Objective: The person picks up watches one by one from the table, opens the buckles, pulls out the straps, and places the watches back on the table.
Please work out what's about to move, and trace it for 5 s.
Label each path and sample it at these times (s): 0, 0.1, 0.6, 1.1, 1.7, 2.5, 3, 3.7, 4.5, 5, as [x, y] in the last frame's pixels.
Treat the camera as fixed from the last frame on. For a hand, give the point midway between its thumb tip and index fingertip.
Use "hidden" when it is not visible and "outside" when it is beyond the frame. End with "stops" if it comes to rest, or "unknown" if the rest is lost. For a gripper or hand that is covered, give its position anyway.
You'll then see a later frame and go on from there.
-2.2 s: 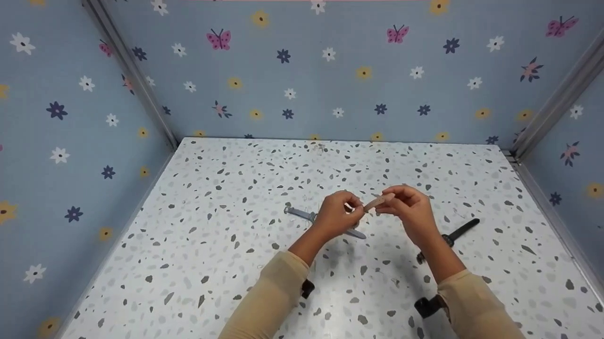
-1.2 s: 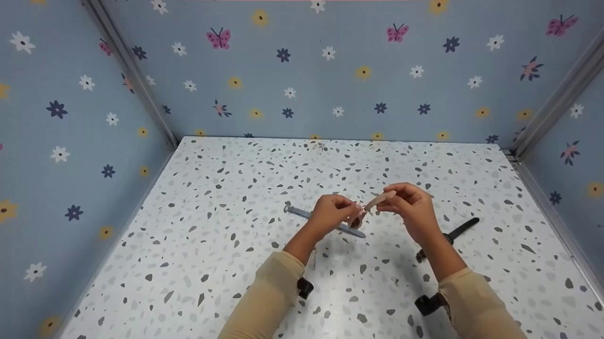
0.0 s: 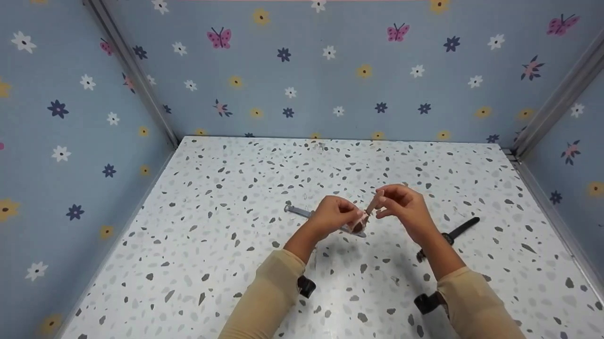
left hand: [355, 210] [354, 210] [352, 208] [353, 208] [352, 208] [352, 202] [350, 201] [347, 200] [344, 197] [341, 194]
right hand: [372, 191] [372, 192] [368, 208] [359, 214] [359, 214] [360, 211] [361, 211] [366, 212] [371, 210] [377, 203]

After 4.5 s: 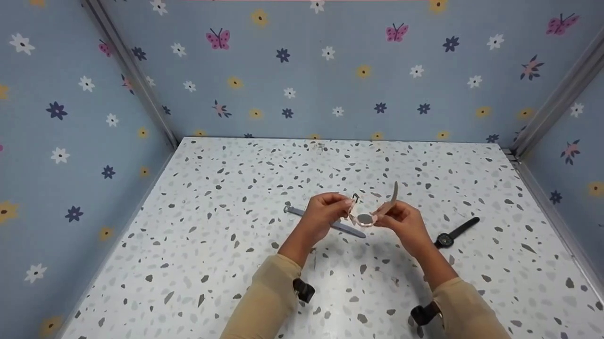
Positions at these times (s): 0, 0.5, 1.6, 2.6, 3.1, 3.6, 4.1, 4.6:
pink wristwatch: [365, 219] [370, 217] [384, 200] [395, 209] [403, 215] [397, 218] [401, 221] [404, 223]
left hand: [344, 198] [341, 195] [341, 210] [316, 216] [298, 217] [295, 219] [294, 215] [287, 207]
right hand: [371, 210] [377, 204] [395, 192] [401, 196] [406, 203] [402, 205] [408, 208] [414, 211]

